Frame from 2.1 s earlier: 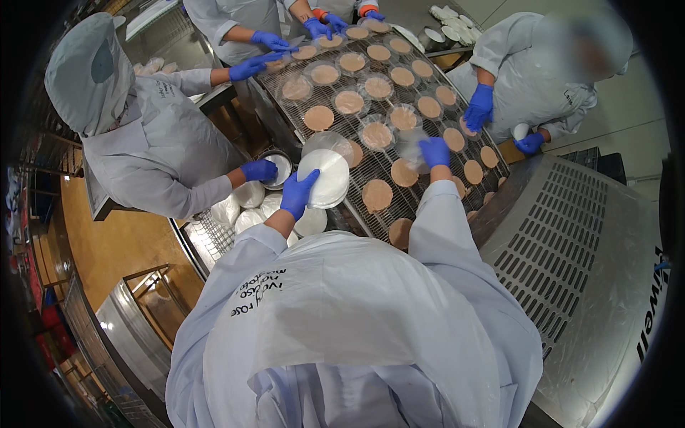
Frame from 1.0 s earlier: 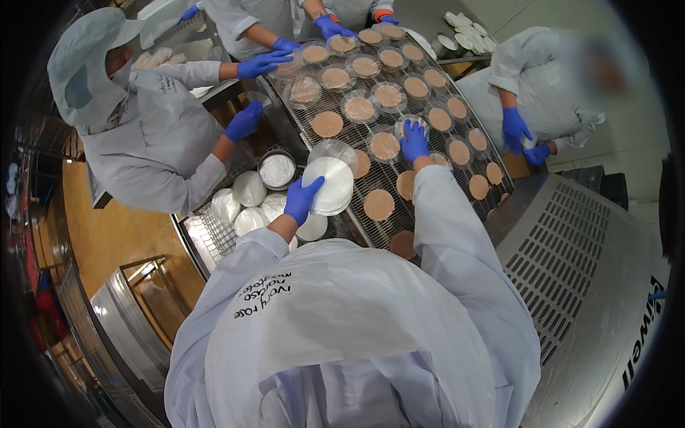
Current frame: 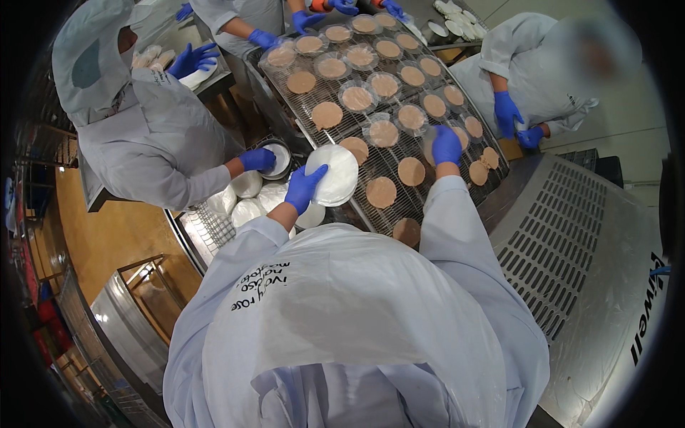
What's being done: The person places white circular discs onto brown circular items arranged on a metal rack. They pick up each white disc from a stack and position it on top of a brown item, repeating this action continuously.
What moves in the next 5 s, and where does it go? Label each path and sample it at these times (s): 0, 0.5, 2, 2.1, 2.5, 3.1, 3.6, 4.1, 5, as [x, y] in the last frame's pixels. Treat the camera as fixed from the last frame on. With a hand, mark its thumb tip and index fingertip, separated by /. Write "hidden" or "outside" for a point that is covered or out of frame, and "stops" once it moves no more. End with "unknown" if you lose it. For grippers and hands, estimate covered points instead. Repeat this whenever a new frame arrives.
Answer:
stack of white round film discs: [332, 174] [337, 175] [337, 151] [335, 152] [321, 157] [327, 150] [320, 147] [333, 140] [328, 139]
translucent round film disc: [437, 144] [399, 79] [399, 79] [399, 79] [399, 79] [399, 79] [399, 79] hidden hidden
translucent round film disc: hidden hidden hidden hidden [436, 120] [421, 108] hidden hidden hidden
translucent round film disc: hidden hidden hidden hidden hidden [340, 103] [396, 70] [412, 41] [412, 41]
left hand: [325, 167]/[321, 165] [329, 172]/[325, 166] [328, 144]/[323, 145] [326, 146]/[322, 146] [312, 152]/[309, 152] [317, 147]/[313, 144] [310, 144]/[308, 143] [325, 135]/[322, 135] [321, 137]/[314, 138]
right hand: [435, 134]/[434, 129] [375, 158]/[374, 155] [372, 128]/[372, 128] [358, 129]/[359, 129] [421, 120]/[421, 119] [358, 122]/[355, 122] [397, 89]/[397, 87] [408, 116]/[408, 109] [398, 88]/[401, 86]

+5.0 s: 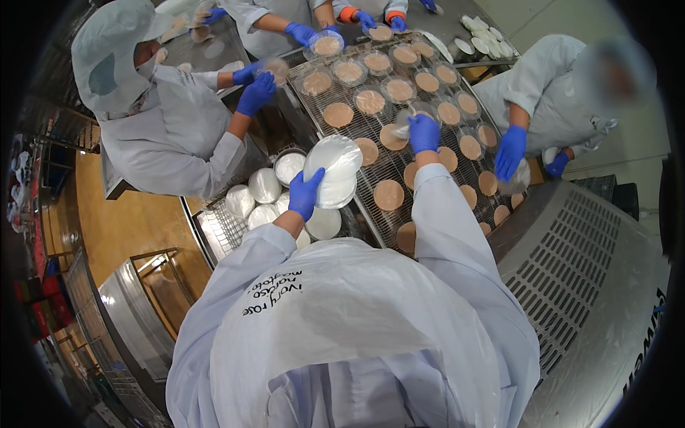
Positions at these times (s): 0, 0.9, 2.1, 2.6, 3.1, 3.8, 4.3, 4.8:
stack of white round film discs: [332, 172] [393, 165] [410, 151] [401, 155] [399, 167] [396, 141] [391, 150] [383, 164]
translucent round film disc: [407, 124] [422, 109] [415, 63] [415, 63] hidden hidden hidden hidden
translucent round film disc: hidden hidden hidden hidden hidden [458, 129] [448, 119] [448, 119]
translucent round film disc: hidden hidden hidden hidden hidden hidden [452, 138] [462, 117]
left hand: [324, 170]/[320, 169] [385, 161]/[376, 158] [407, 147]/[398, 141] [397, 152]/[386, 149] [393, 163]/[384, 160] [392, 139]/[383, 137] [388, 146]/[379, 144] [380, 157]/[371, 154]
right hand: [405, 123]/[409, 120] [423, 121]/[420, 109] [430, 130]/[430, 130] [483, 135]/[483, 134] [473, 159]/[473, 155] [450, 139]/[448, 136] [459, 137]/[459, 136] [447, 170]/[448, 167]

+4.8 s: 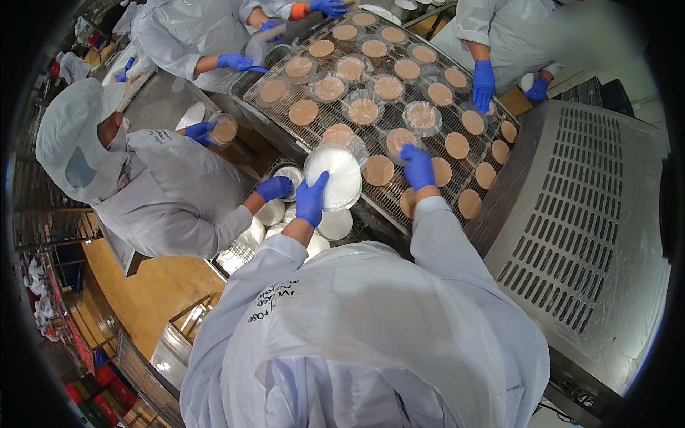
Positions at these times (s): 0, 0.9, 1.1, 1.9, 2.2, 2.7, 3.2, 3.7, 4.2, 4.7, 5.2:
stack of white round film discs: [333, 178] [351, 170] [372, 176] [360, 170] [346, 167] [306, 139] [310, 126] [365, 154] [367, 174] [348, 171] [347, 175]
translucent round film disc: [402, 144] [377, 111] [377, 111] [377, 111] [377, 111] hidden hidden hidden hidden hidden hidden
translucent round film disc: hidden hidden hidden hidden [443, 138] [395, 119] hidden hidden hidden hidden hidden
translucent round film disc: hidden hidden hidden hidden hidden hidden hidden [443, 102] [360, 84] stops
translucent round film disc: hidden hidden hidden hidden hidden hidden hidden hidden [431, 147] [406, 128] [368, 118]
left hand: [325, 175]/[319, 172] [343, 167]/[339, 165] [364, 171]/[358, 169] [353, 167]/[350, 164] [332, 165]/[331, 162] [296, 139]/[297, 140] [298, 130]/[297, 129] [356, 150]/[352, 149] [358, 170]/[355, 167] [339, 168]/[336, 167] [336, 173]/[334, 170]
right hand: [409, 150]/[410, 145] [403, 146]/[404, 144] [398, 151]/[398, 145] [378, 153]/[378, 151] [446, 128]/[445, 124] [354, 116]/[351, 104] [334, 77]/[330, 68] [442, 112]/[441, 111] [433, 161]/[431, 154] [414, 125]/[411, 117] [366, 157]/[362, 153]

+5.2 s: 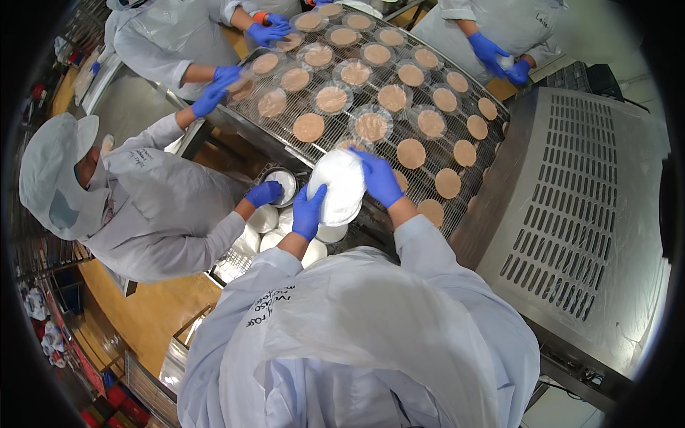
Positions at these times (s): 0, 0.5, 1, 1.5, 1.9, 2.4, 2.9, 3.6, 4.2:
stack of white round film discs: [337, 187] [336, 192] [316, 192] [321, 172] [307, 171] [294, 146] [348, 136] [344, 155] [347, 162]
translucent round film disc: hidden [344, 166] [366, 128] [361, 98] [346, 86] [327, 61] [327, 61] hidden hidden
translucent round film disc: hidden hidden hidden hidden hidden hidden [448, 20] [409, 21] [409, 21]
translucent round film disc: hidden hidden hidden hidden hidden hidden hidden [382, 74] [424, 79]
left hand: [324, 186]/[321, 181] [327, 190]/[324, 186] [308, 191]/[302, 189] [313, 169]/[306, 169] [297, 169]/[290, 171] [283, 145]/[279, 148] [338, 129]/[333, 132] [330, 156]/[326, 153] [334, 164]/[331, 160]
right hand: [359, 163]/[354, 158] [356, 165]/[358, 159] [361, 148]/[359, 140] [419, 107]/[416, 101] [348, 87]/[348, 71] [347, 112]/[342, 106] [437, 66]/[435, 62] [376, 111]/[372, 108] [371, 144]/[368, 132]

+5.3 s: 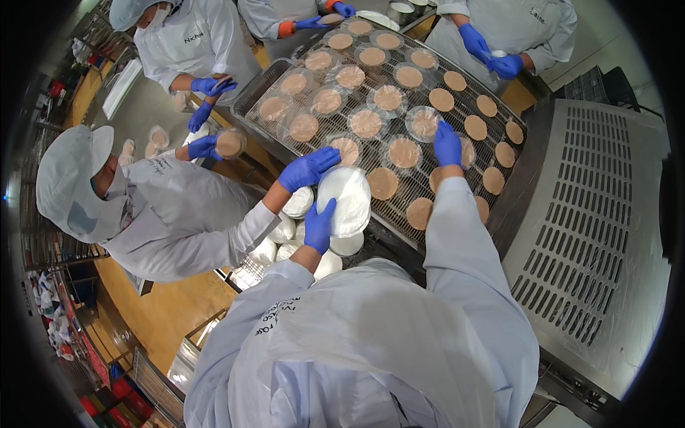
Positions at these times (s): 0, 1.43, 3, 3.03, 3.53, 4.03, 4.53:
stack of white round film discs: [344, 200] [337, 205] [355, 180] [355, 182] [354, 180] [338, 181] [310, 184]
translucent round film disc: [425, 124] [377, 98] hidden hidden hidden hidden hidden
translucent round film disc: hidden [432, 148] [402, 95] [402, 95] hidden hidden hidden
translucent round film disc: hidden hidden [397, 134] [410, 132] [433, 108] stops
translucent round film disc: hidden hidden hidden hidden [413, 139] [386, 121] hidden
left hand: [333, 197]/[330, 194] [327, 207]/[322, 201] [345, 176]/[341, 173] [343, 177]/[340, 175] [343, 176]/[339, 174] [329, 180]/[326, 178] [296, 188]/[295, 184]
right hand: [437, 133]/[441, 126] [433, 160]/[430, 154] [409, 131]/[407, 129] [421, 126]/[419, 123] [436, 150]/[435, 142] [395, 140]/[393, 134] [380, 101]/[375, 89]

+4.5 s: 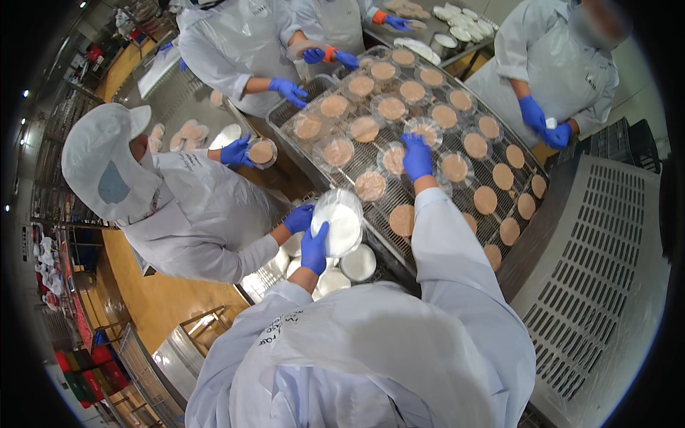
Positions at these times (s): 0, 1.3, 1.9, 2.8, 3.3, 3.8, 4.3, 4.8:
stack of white round film discs: [337, 225] [372, 224] [381, 241] [371, 237] [389, 248] [378, 251] [387, 247] [388, 247]
translucent round film disc: hidden hidden [482, 218] [459, 215] stops
translucent round film disc: hidden hidden hidden [460, 240] [439, 232] stops
translucent round film disc: hidden hidden hidden hidden [426, 236] [484, 211] [467, 204] [467, 204]
left hand: [326, 227]/[324, 222] [363, 226]/[360, 218] [374, 237]/[370, 233] [362, 241]/[358, 233] [382, 245]/[381, 239] [371, 248]/[370, 242] [381, 243]/[379, 236] [381, 245]/[379, 239]
right hand: [406, 158]/[403, 147] [413, 205]/[411, 197] [467, 193]/[467, 186] [442, 220]/[442, 215] [429, 222]/[428, 221] [483, 205]/[483, 198] [402, 231]/[403, 223] [481, 210]/[481, 205]

